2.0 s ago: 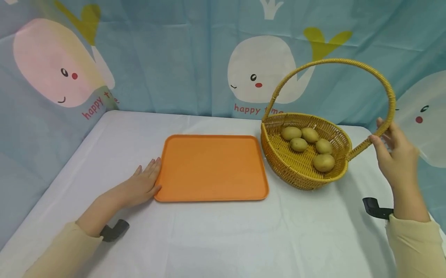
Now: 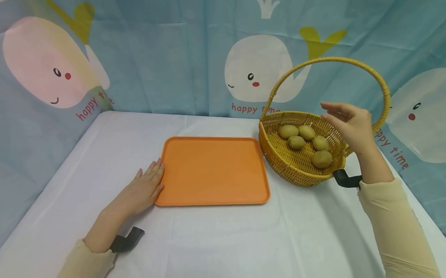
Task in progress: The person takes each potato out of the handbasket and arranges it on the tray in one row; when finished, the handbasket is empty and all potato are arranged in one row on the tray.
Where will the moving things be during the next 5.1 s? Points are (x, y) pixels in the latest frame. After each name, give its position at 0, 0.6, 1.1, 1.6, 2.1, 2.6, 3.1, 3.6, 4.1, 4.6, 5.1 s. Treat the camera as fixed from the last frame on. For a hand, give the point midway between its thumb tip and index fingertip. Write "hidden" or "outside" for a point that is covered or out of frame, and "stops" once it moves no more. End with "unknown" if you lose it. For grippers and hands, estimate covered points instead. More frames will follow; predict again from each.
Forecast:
small yellow-brown potato: (296, 142) (296, 142) (295, 141) (294, 145) (294, 144) (294, 148) (295, 145) (283, 131) (232, 127) (194, 137) (176, 145)
right hand: (320, 109) (302, 117) (296, 136) (292, 144) (294, 142) (294, 147) (295, 144) (282, 129) (231, 127) (191, 137) (171, 143)

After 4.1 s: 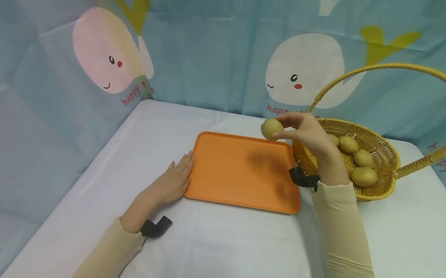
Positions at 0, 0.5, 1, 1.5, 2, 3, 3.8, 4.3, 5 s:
small yellow-brown potato: (272, 129) (229, 135) (209, 140) stops
right hand: (268, 128) (225, 134) (204, 138) (207, 135) (206, 134) (270, 117) (346, 115) (349, 125) (345, 135)

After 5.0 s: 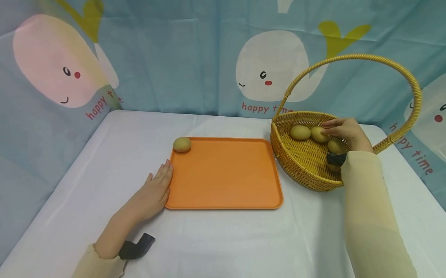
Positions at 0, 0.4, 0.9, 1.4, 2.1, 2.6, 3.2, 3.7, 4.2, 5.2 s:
yellow-brown potato: (320, 134) (318, 137) (318, 137) (312, 136) (299, 126) (282, 125) (232, 134) (210, 135) (201, 144) (199, 142)
right hand: (317, 126) (315, 131) (311, 135) (308, 133) (295, 125) (278, 125) (225, 134) (202, 134) (194, 140) (202, 140)

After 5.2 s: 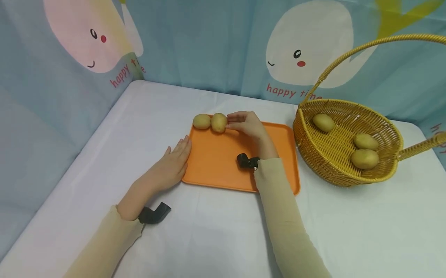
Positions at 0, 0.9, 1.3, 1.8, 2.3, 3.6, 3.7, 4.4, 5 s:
yellow-brown potato: (323, 122) (323, 122) (323, 122) (323, 122) (323, 122) (324, 123) (322, 124) (318, 125) (315, 128)
right hand: (222, 122) (235, 107) (259, 104) (305, 94) (333, 96) (326, 120) (326, 120) (321, 123) (316, 127)

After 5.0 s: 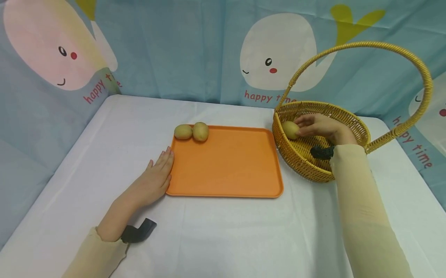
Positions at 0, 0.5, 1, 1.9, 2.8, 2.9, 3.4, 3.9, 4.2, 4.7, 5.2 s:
yellow-brown potato: (291, 130) (293, 131) (295, 115) (248, 117) (222, 133) (222, 133) (221, 133) (222, 132) (218, 134) stops
right hand: (292, 129) (294, 127) (298, 114) (249, 116) (221, 132) (220, 132) (220, 130) (222, 131) (219, 132) stops

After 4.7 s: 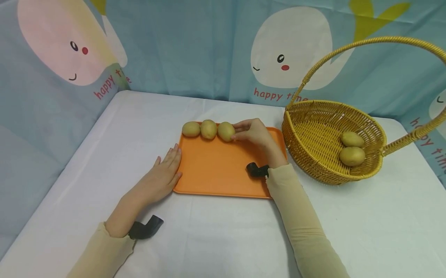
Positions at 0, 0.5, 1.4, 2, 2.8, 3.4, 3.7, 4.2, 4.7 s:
right hand: (227, 132) (226, 131) (236, 122) (280, 134) (347, 150) (348, 148) (346, 146) (345, 153) (343, 154)

